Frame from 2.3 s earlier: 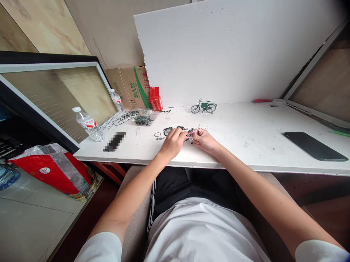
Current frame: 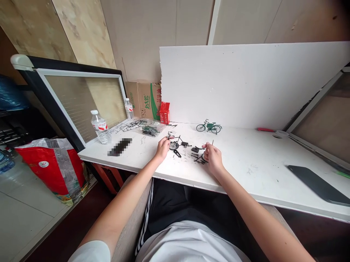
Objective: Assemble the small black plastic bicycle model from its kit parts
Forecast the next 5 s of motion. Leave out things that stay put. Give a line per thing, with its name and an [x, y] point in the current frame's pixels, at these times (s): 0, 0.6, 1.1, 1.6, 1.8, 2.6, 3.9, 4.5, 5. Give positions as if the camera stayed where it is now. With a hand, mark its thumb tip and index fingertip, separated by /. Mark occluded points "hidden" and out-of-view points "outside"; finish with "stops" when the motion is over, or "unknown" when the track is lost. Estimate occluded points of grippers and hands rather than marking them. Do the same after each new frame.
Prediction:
black model bicycle frame: [173, 139] [171, 139] [171, 142] [172, 143] [173, 143] [182, 147] [187, 153] stops
small thin screwdriver: [212, 144] [197, 150] hidden hidden hidden [203, 147] [200, 149] [202, 148] [203, 148]
left hand: [171, 140]/[171, 142] [171, 140]/[171, 139] [174, 141]/[173, 140] [174, 142]/[173, 142] [175, 141]/[173, 143] [189, 154]/[184, 146] [190, 157]/[187, 152] stops
right hand: [206, 142]/[204, 147] [193, 150]/[194, 156] [201, 161]/[202, 160] [200, 161]/[201, 161] [200, 160]/[201, 160] [194, 149]/[196, 151] [195, 150]/[198, 155] [195, 150]/[195, 154] [195, 150]/[194, 153]

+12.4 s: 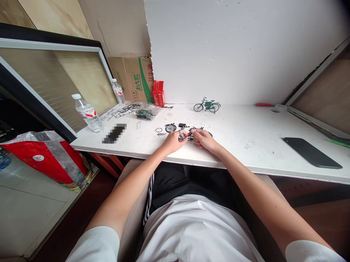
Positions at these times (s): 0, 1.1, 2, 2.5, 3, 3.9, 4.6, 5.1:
black model bicycle frame: [185, 136] [185, 136] [185, 136] [184, 135] [185, 135] [187, 139] [176, 129] [165, 124]
small thin screwdriver: hidden hidden hidden hidden [199, 129] [202, 128] [209, 123] hidden
left hand: [186, 139]/[188, 137] [187, 139]/[188, 137] [187, 139]/[188, 138] [186, 138]/[187, 136] [185, 136]/[188, 134] [188, 138]/[190, 138] [183, 129]/[182, 127] [161, 117]/[165, 121]
right hand: [191, 130]/[197, 138] [191, 129]/[196, 138] [192, 129]/[197, 138] [191, 130]/[194, 137] [192, 130]/[192, 134] [193, 133]/[193, 137] [204, 122]/[199, 127] [203, 124]/[198, 130]

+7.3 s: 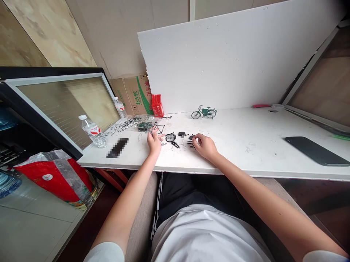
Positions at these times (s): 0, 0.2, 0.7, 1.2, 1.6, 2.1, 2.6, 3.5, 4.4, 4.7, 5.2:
black model bicycle frame: [159, 130] [158, 129] [160, 130] [160, 129] [163, 130] [166, 130] [174, 131] [183, 137] [186, 136] stops
small curved black bicycle part: hidden hidden hidden [198, 137] [198, 137] [198, 137] [189, 137] [186, 142] stops
left hand: [153, 129]/[156, 127] [153, 129]/[155, 126] [153, 128]/[156, 126] [153, 128]/[157, 126] [163, 129]/[162, 131] [169, 131]/[169, 130] [176, 133]/[179, 131] [182, 137]/[183, 133] [183, 140]/[186, 134] stops

